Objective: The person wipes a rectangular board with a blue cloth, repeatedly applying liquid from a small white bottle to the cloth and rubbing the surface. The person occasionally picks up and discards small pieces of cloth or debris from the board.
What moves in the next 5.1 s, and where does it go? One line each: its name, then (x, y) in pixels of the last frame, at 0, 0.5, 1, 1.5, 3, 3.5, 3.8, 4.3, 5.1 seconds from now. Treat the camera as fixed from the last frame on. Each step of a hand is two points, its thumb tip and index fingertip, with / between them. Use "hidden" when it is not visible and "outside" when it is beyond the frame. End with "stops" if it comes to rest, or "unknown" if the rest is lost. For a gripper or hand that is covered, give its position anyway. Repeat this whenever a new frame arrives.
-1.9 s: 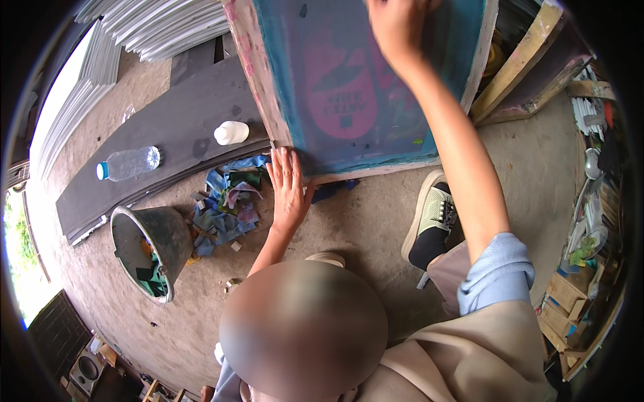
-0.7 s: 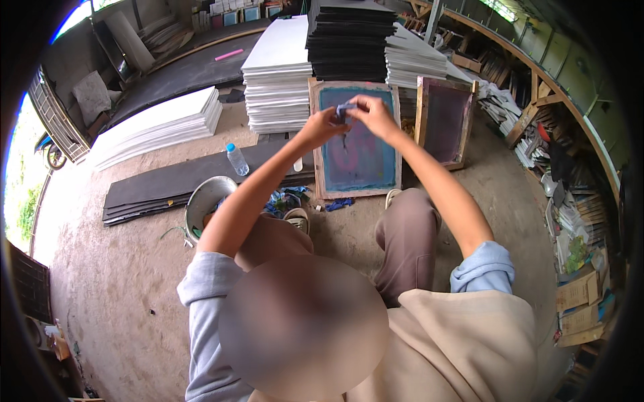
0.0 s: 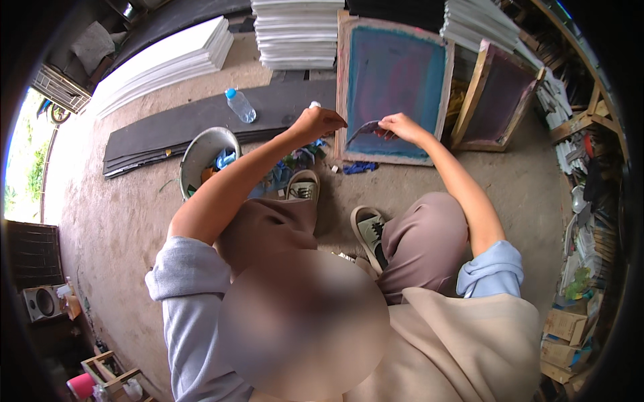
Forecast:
small white bottle: (315, 106) (315, 106) (315, 106) (315, 106) (315, 106) (315, 106) (315, 106) (315, 106) (328, 90)
pale lavender cloth strip: (365, 128) (353, 167) (350, 178) (356, 178) stops
dark blue cloth piece: (357, 168) (357, 168) (357, 168) (351, 169) (331, 105) (315, 92) (312, 99) (341, 121) (353, 83)
left hand: (342, 128)/(345, 125) (345, 179)/(341, 175) (337, 187)/(339, 180) (342, 168)/(341, 157) (322, 98)/(309, 99) (311, 93)/(302, 92) (310, 88)/(303, 97) (321, 126)/(305, 113) (333, 100)/(326, 80)
right hand: (376, 123)/(375, 131) (363, 163)/(361, 167) (359, 175)/(358, 168) (349, 165)/(350, 163) (339, 89)/(340, 89) (311, 100)/(310, 95) (313, 84)/(308, 90) (339, 119)/(338, 118) (352, 81)/(349, 81)

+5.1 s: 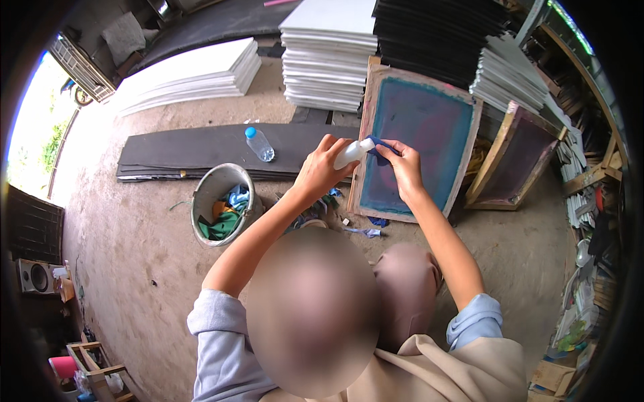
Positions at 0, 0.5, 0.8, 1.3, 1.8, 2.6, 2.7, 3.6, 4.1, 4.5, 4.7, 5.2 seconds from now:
small white bottle: (352, 153) (364, 151) (362, 161) (358, 169) (338, 156) (331, 162) stops
dark blue cloth piece: (378, 148) (381, 155) (374, 169) (367, 174) (361, 164) (363, 167) (400, 162) (427, 128) (429, 118) (424, 116) (412, 132) (408, 143)
left hand: (356, 165)/(352, 142) (355, 163)/(353, 140) (349, 173)/(350, 152) (339, 175)/(344, 160) (336, 170)/(334, 149) (337, 170)/(332, 148) (332, 167)/(327, 142) (375, 172)/(366, 144) (377, 171)/(366, 146) (374, 171)/(364, 145) (376, 173)/(364, 146) (380, 174)/(365, 146)
right hand: (378, 146)/(375, 143) (384, 148)/(376, 142) (375, 160)/(367, 156) (367, 166)/(362, 162) (362, 156)/(355, 152) (371, 165)/(367, 161) (406, 159)/(405, 154) (430, 138)/(431, 127) (433, 128)/(432, 124) (427, 131)/(424, 125) (424, 136)/(420, 131) (418, 144)/(415, 140)

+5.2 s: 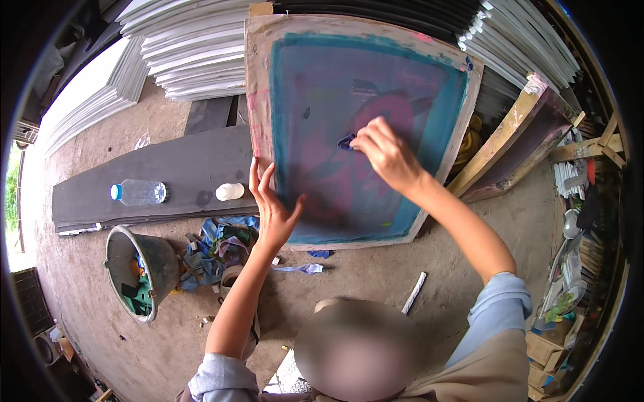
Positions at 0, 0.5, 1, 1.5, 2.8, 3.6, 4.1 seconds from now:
dark blue cloth piece: (346, 142) (375, 108) (409, 95) (394, 119) (398, 67) (357, 141) (352, 124)
right hand: (364, 141)/(359, 137) (386, 119)/(379, 110) (403, 120)/(398, 112) (400, 139)/(394, 134) (406, 85)/(400, 76) (376, 138)/(365, 132) (368, 139)/(357, 131)

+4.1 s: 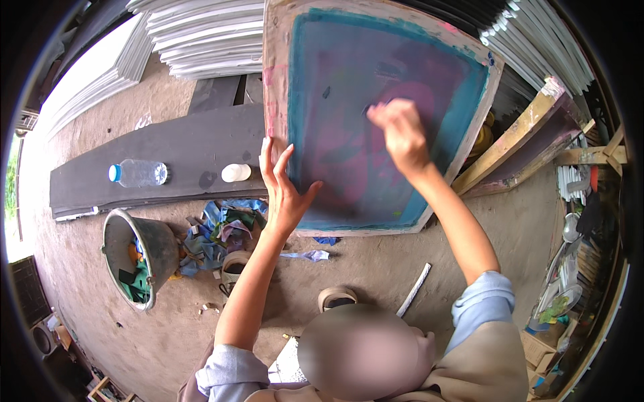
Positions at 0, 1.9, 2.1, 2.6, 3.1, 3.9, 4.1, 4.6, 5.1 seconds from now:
dark blue cloth piece: (368, 110) (366, 150) (365, 181) (427, 102) (388, 172) (371, 103) (400, 71) (335, 214) (332, 244)
left hand: (317, 184)/(289, 146) (315, 184)/(284, 147) (315, 182)/(287, 146) (315, 185)/(286, 147) (312, 184)/(279, 144) (311, 183)/(283, 144) (314, 185)/(282, 145) (296, 214)/(299, 176) (190, 297)/(176, 271)
right hand: (384, 126)/(374, 117) (381, 161)/(374, 155) (373, 175)/(367, 172) (415, 129)/(409, 119) (401, 169)/(392, 166) (396, 110)/(386, 101) (403, 99)/(393, 89) (342, 219)/(337, 216) (254, 196)/(247, 197)

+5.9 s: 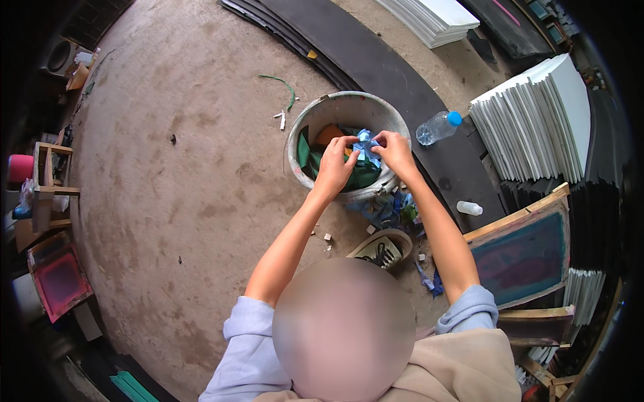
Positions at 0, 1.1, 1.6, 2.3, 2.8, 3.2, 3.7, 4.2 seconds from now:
light blue cloth piece: (365, 147) (383, 146) (432, 168) (520, 294) (526, 260) (536, 252) (536, 243) (503, 248)
left hand: (360, 152)/(357, 139) (364, 147)/(351, 130) (427, 172)/(422, 166) (494, 270)/(504, 254) (497, 229)/(507, 216) (490, 229)/(511, 215) stops
right hand: (372, 149)/(374, 141) (397, 142)/(396, 139) (455, 165)/(449, 159) (522, 296)/(520, 293) (512, 265)/(529, 261) (524, 264)/(536, 256) (518, 257)/(533, 250) (493, 260)/(506, 250)

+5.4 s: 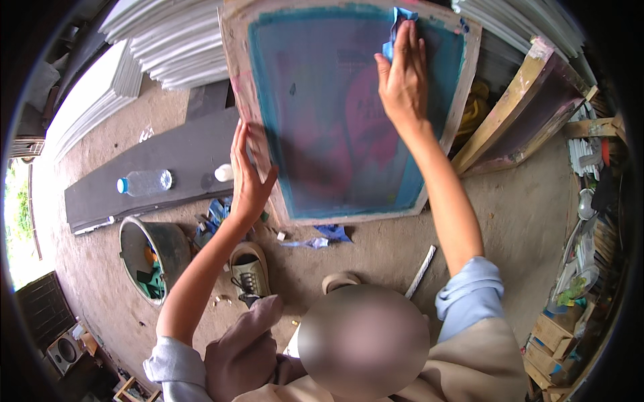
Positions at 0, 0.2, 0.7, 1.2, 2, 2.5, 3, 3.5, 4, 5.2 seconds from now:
light blue cloth piece: (399, 29) (346, 151) (327, 146) (329, 86) (381, 158) (392, 61) (391, 48) (425, 70) (368, 166) (206, 213)
left hand: (272, 166)/(245, 124) (274, 166)/(248, 122) (289, 173)/(253, 120) (290, 175)/(251, 121) (282, 182)/(252, 124) (281, 184)/(251, 126) (282, 186)/(254, 128) (281, 187)/(257, 131) (282, 191)/(268, 136) (188, 240)/(193, 229)
right hand: (374, 62)/(398, 30) (354, 169)/(343, 151) (345, 162)/(329, 145) (337, 126)/(323, 101) (376, 182)/(376, 161) (366, 98)/(382, 70) (375, 61)/(405, 31) (385, 104)/(412, 75) (378, 182)/(366, 167) (215, 183)/(213, 181)

